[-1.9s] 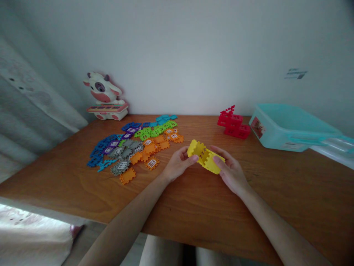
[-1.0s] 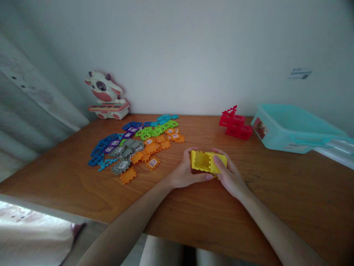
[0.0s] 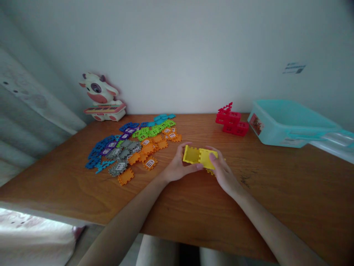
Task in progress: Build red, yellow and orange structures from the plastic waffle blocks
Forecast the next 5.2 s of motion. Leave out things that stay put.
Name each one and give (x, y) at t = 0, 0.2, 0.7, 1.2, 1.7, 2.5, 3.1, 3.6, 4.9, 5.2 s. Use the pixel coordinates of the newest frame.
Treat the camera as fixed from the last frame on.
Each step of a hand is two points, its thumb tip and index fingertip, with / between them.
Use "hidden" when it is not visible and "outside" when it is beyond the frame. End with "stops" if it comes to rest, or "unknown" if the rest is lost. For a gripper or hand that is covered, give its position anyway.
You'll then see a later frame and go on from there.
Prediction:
yellow waffle block structure: (200, 157) (193, 150) (188, 153) (189, 156) (187, 153) (190, 157) (188, 157) (188, 158) (198, 167) (199, 169)
yellow window tile: hidden (218, 158) (220, 159) (221, 149) (222, 148) hidden hidden hidden (229, 155) (229, 155)
plain yellow waffle tile: hidden (211, 155) (211, 155) (211, 155) (211, 155) (211, 155) (213, 159) (214, 149) (214, 163) (214, 165)
left hand: (202, 166)/(192, 145) (189, 150)/(183, 141) (185, 142)/(191, 146) (184, 145)/(191, 147) (182, 145)/(189, 145) (188, 151)/(194, 152) (187, 148)/(194, 150) (188, 148)/(195, 150) (202, 160)/(205, 159) (202, 162)/(206, 162)
right hand: (210, 153)/(205, 149) (219, 148)/(211, 150) (213, 159)/(217, 156) (220, 147)/(218, 146) (221, 145)/(222, 143) (209, 159)/(212, 152) (210, 159)/(209, 158) (216, 153)/(213, 150) (206, 157)/(204, 155) (206, 157)/(204, 159)

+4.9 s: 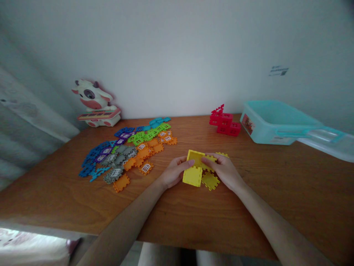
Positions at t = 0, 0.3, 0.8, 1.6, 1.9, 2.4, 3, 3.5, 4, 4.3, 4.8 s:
yellow waffle block structure: (194, 168) (194, 171) (196, 171) (195, 172) (195, 172) (193, 168) (177, 152) (182, 160) (187, 176) (188, 183) (187, 185)
plain yellow waffle tile: (207, 164) (208, 166) (209, 165) (208, 169) (208, 168) (208, 163) (187, 144) (193, 154) (199, 172) (201, 178) (200, 181)
plain yellow waffle tile: (210, 180) (210, 180) (210, 180) (210, 180) (210, 180) (210, 180) (209, 179) (212, 165) (212, 156) (205, 165) (204, 166)
left hand: (197, 162)/(200, 161) (197, 164)/(202, 163) (199, 166)/(202, 162) (199, 166)/(202, 166) (197, 165)/(200, 166) (195, 161)/(198, 161) (171, 143)/(177, 143) (181, 148)/(185, 150) (190, 161)/(187, 161) (192, 169)/(190, 168) (191, 168)/(190, 170)
right hand: (201, 158)/(199, 156) (201, 158)/(199, 160) (201, 157)/(199, 157) (205, 159)/(201, 157) (203, 158)/(202, 156) (199, 158)/(200, 154) (208, 195)/(206, 174) (203, 163)/(205, 165) (205, 156)/(206, 155) (200, 165)/(198, 166) (200, 167)/(198, 167)

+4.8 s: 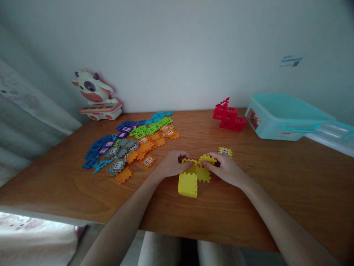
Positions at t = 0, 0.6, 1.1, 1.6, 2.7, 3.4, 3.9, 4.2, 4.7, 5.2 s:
yellow waffle block structure: (189, 179) (189, 179) (190, 179) (190, 180) (192, 179) (192, 182) (189, 181) (188, 183) (189, 182) (191, 170)
plain yellow waffle tile: (203, 174) (203, 175) (204, 176) (204, 176) (204, 175) (205, 178) (204, 178) (203, 181) (202, 178) (198, 163)
plain yellow waffle tile: (207, 160) (204, 162) (204, 163) (204, 162) (203, 163) (204, 165) (206, 165) (205, 167) (204, 165) (194, 155)
left hand: (193, 162)/(192, 164) (193, 163)/(191, 164) (194, 163)/(192, 163) (194, 163)/(192, 163) (194, 164)/(190, 171) (193, 165)/(195, 166) (196, 165)/(200, 164) (198, 166)/(199, 166) (196, 166)/(198, 164) (189, 153)/(189, 153)
right hand: (203, 161)/(200, 161) (201, 166)/(201, 167) (198, 167)/(203, 169) (195, 164)/(202, 169) (201, 165)/(204, 168) (196, 167)/(203, 170) (197, 167)/(201, 172) (197, 167)/(201, 172) (196, 167)/(197, 169) (213, 154)/(217, 148)

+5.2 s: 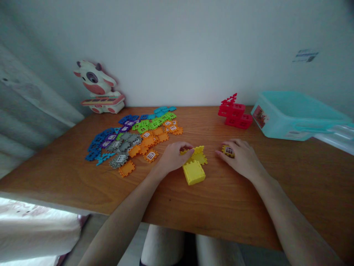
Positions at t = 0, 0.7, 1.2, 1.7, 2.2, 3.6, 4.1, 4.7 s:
yellow waffle block structure: (194, 166) (202, 162) (209, 158) (214, 163) (211, 164) (208, 160) stops
yellow window tile: (228, 151) (230, 153) (228, 145) (222, 146) (206, 150) (200, 156) stops
left hand: (192, 150)/(193, 150) (195, 152)/(192, 143) (199, 159)/(198, 146) (203, 156)/(201, 148) (202, 149)/(201, 145) (201, 150)/(198, 146) (203, 152)/(201, 149) (200, 165)/(199, 153)
right hand: (217, 151)/(221, 145) (220, 154)/(224, 144) (227, 140)/(228, 136) (224, 138)/(219, 135) (211, 147)/(207, 145) (204, 169)/(206, 144) (204, 168)/(203, 150) (206, 163)/(203, 152)

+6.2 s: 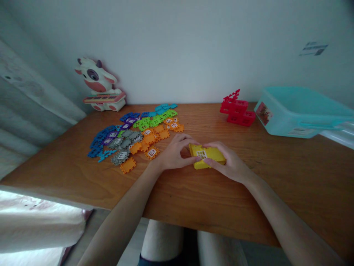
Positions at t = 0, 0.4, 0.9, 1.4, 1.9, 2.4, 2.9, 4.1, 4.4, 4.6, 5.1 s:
yellow waffle block structure: (207, 157) (205, 157) (204, 158) (204, 151) (200, 145) (197, 140) (184, 124) (181, 123) (186, 126) (189, 127) (198, 134)
yellow window tile: (201, 154) (199, 150) (198, 150) (201, 143) (199, 138) (196, 132) hidden (175, 120) (182, 123) (186, 126) (196, 137)
left hand: (199, 160)/(200, 146) (197, 160)/(197, 138) (200, 156)/(199, 142) (203, 164)/(197, 136) (198, 164)/(196, 135) (190, 143)/(185, 135) (174, 128)/(180, 130) (181, 130)/(181, 128) (188, 136)/(182, 128) (191, 139)/(184, 130) (197, 149)/(190, 135)
right hand: (205, 159)/(204, 148) (211, 155)/(205, 148) (207, 166)/(203, 156) (203, 161)/(207, 147) (215, 147)/(216, 138) (218, 142)/(218, 139) (214, 146)/(213, 144) (212, 150)/(210, 150) (211, 151)/(209, 151) (211, 152)/(209, 150) (207, 153)/(207, 146)

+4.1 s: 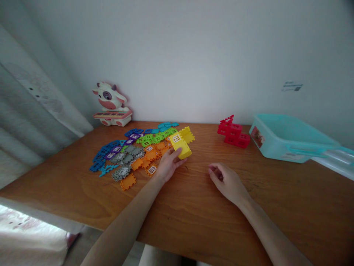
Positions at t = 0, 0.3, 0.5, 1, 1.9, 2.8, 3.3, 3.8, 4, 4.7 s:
yellow waffle block structure: (181, 143) (186, 145) (188, 146) (197, 153) (196, 156) (199, 147) (202, 130) (208, 125) stops
yellow window tile: (176, 139) (182, 142) (186, 145) (195, 156) (193, 161) hidden hidden hidden hidden (205, 128)
left hand: (182, 148)/(181, 146) (188, 155)/(182, 147) (191, 158)/(184, 149) (196, 168)/(190, 153) (190, 166)/(186, 153) (183, 161)/(184, 160) (184, 163)/(187, 162) (185, 163)/(188, 161) (185, 162)/(188, 161) (183, 166)/(188, 165)
right hand: (210, 170)/(209, 169) (209, 171)/(207, 170) (209, 172)/(207, 169) (206, 173)/(206, 165) (214, 170)/(214, 169) (196, 160)/(187, 145) (199, 140)/(195, 130) (203, 132)/(200, 122) (201, 138)/(198, 127) (203, 175)/(199, 169)

